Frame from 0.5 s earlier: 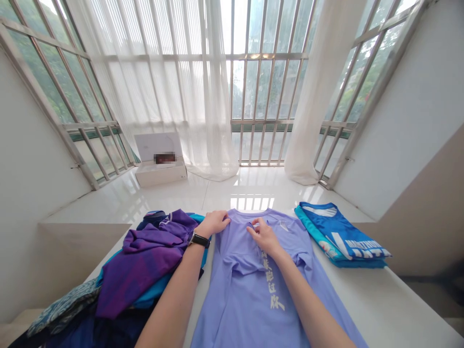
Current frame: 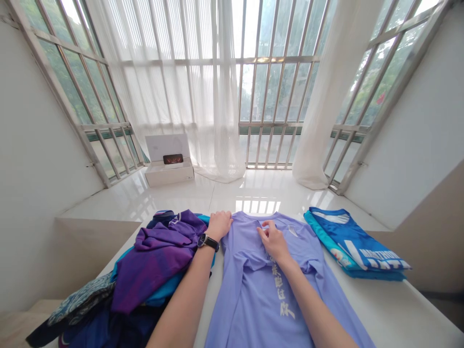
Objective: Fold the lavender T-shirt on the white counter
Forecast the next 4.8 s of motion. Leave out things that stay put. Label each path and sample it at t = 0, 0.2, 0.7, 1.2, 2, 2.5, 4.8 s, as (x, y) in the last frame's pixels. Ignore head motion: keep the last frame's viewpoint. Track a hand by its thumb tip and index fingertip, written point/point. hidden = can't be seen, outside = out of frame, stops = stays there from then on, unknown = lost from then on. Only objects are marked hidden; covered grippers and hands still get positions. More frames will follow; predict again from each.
left hand: (232, 219)/(229, 219) (231, 220)/(228, 220) (239, 224)/(238, 219) (266, 244)/(257, 226) (270, 237)/(269, 236) (280, 233)/(279, 228) (280, 233)/(280, 231)
right hand: (259, 228)/(262, 228) (258, 234)/(260, 231) (263, 228)/(264, 226) (275, 242)/(280, 229) (286, 252)/(288, 252) (291, 244)/(291, 247) (291, 241)/(290, 235)

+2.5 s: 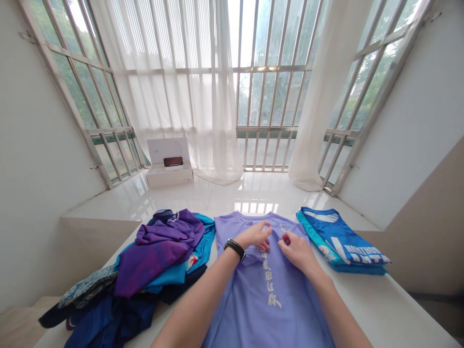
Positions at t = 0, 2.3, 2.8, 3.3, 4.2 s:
left hand: (271, 230)/(271, 226) (271, 231)/(271, 229) (278, 234)/(277, 233) (269, 236)/(269, 220) (271, 242)/(270, 219)
right hand: (281, 241)/(281, 243) (282, 238)/(281, 233) (283, 241)/(281, 235) (282, 246)/(288, 234) (282, 239)/(286, 231)

